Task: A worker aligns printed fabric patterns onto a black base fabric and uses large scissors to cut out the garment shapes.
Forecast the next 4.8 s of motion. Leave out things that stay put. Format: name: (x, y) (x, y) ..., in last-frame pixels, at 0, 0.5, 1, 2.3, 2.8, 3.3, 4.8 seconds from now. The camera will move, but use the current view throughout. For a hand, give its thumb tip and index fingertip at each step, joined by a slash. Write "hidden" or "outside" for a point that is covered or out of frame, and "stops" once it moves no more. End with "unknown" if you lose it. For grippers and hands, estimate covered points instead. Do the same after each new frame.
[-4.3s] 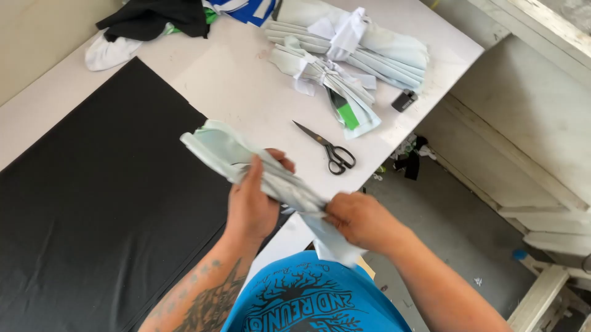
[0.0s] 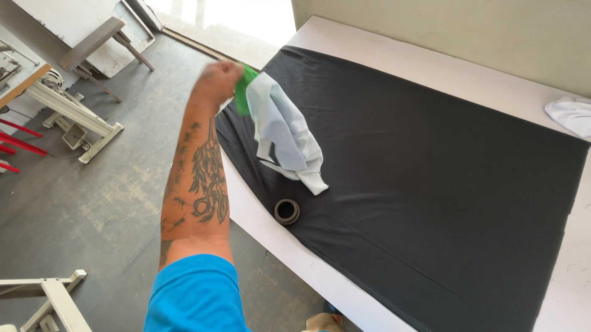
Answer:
dark green printed fabric panel with green stripe and yellow 13: (280, 129) (246, 74) hidden outside (541, 216) (498, 198) (446, 227)
left hand: (242, 65)/(245, 70) outside/(220, 13) unknown

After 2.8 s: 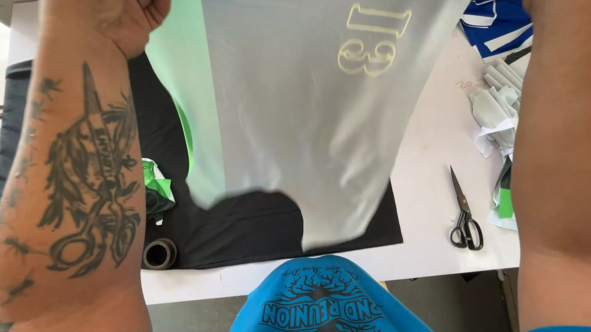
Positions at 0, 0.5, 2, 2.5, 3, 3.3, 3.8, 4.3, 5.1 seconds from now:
dark green printed fabric panel with green stripe and yellow 13: (332, 110) (297, 120) (303, 147) (303, 151) (302, 154) (305, 156) (303, 159) (302, 155) (306, 142)

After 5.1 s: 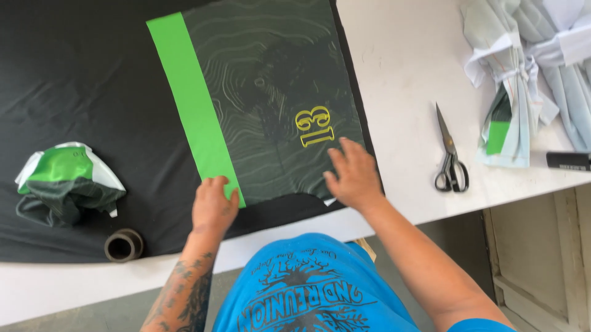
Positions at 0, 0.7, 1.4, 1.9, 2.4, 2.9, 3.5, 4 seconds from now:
left hand: (233, 192)/(225, 182) (183, 67)/(172, 58) (235, 215)/(232, 202) (236, 215)/(232, 199) (231, 221)/(221, 216) (230, 205)/(225, 215) (234, 204)/(231, 210) (234, 201)/(234, 208)
right hand: (328, 172)/(332, 151) (285, 11)/outside (340, 211)/(341, 187) (320, 227)/(316, 202) (356, 191)/(364, 174) (193, 44)/(196, 49) (167, 23)/(168, 20) (168, 34)/(170, 35)

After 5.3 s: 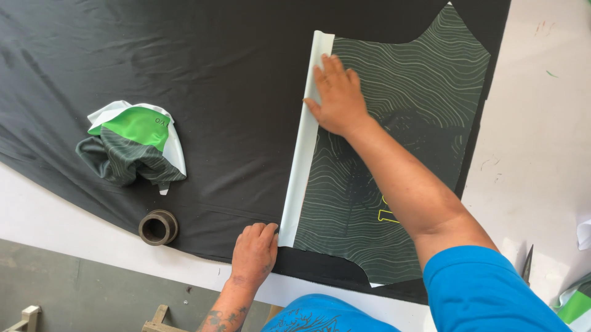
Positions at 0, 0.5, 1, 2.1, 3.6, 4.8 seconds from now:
dark green printed fabric panel with green stripe and yellow 13: (379, 157) (399, 151) stops
large black-handled scissors: (527, 266) (527, 266) (527, 266) outside (263, 290) (271, 262)
left hand: (275, 238)/(275, 228) (269, 235)/(270, 217) (281, 229)/(282, 209) (243, 273)/(249, 255) (250, 272)/(263, 259) (251, 282)/(250, 279)
right hand: (307, 97)/(318, 64) (368, 123)/(382, 97) (486, 305)/(499, 296) outside (247, 320)/(265, 296) (252, 286)/(268, 276)

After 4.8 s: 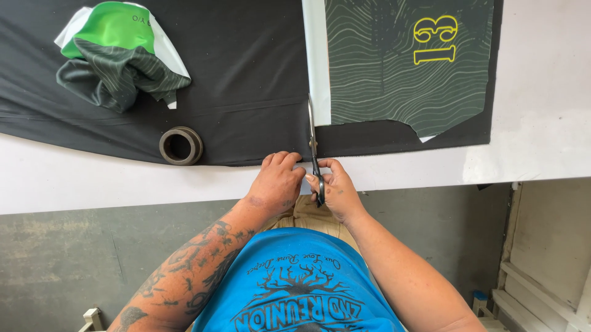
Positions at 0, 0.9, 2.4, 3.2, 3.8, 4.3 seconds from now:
large black-handled scissors: (314, 152) (310, 92) outside outside outside outside
left hand: (300, 180)/(297, 178) (299, 187)/(299, 178) (286, 92)/(277, 67) (286, 95)/(278, 70) (286, 86)/(276, 63) (285, 83)/(276, 60)
right hand: (304, 174)/(315, 165) (301, 107)/(311, 106) outside outside outside outside

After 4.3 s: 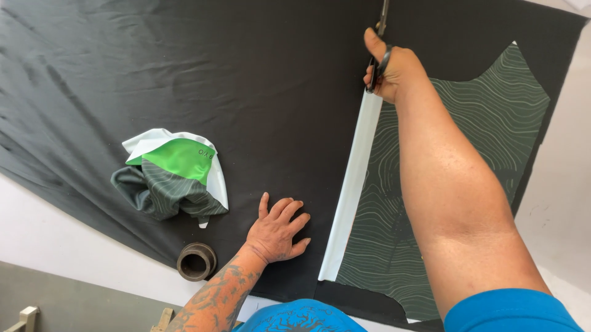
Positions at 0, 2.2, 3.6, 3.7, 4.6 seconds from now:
crumpled green and white printed fabric panel: (171, 175) hidden (442, 183) stops
large black-handled scissors: (380, 39) outside (521, 302) (514, 305) (486, 314)
right hand: (367, 28)/(372, 48) outside/(587, 321) outside/(536, 300) outside/(528, 301) outside/(501, 309)

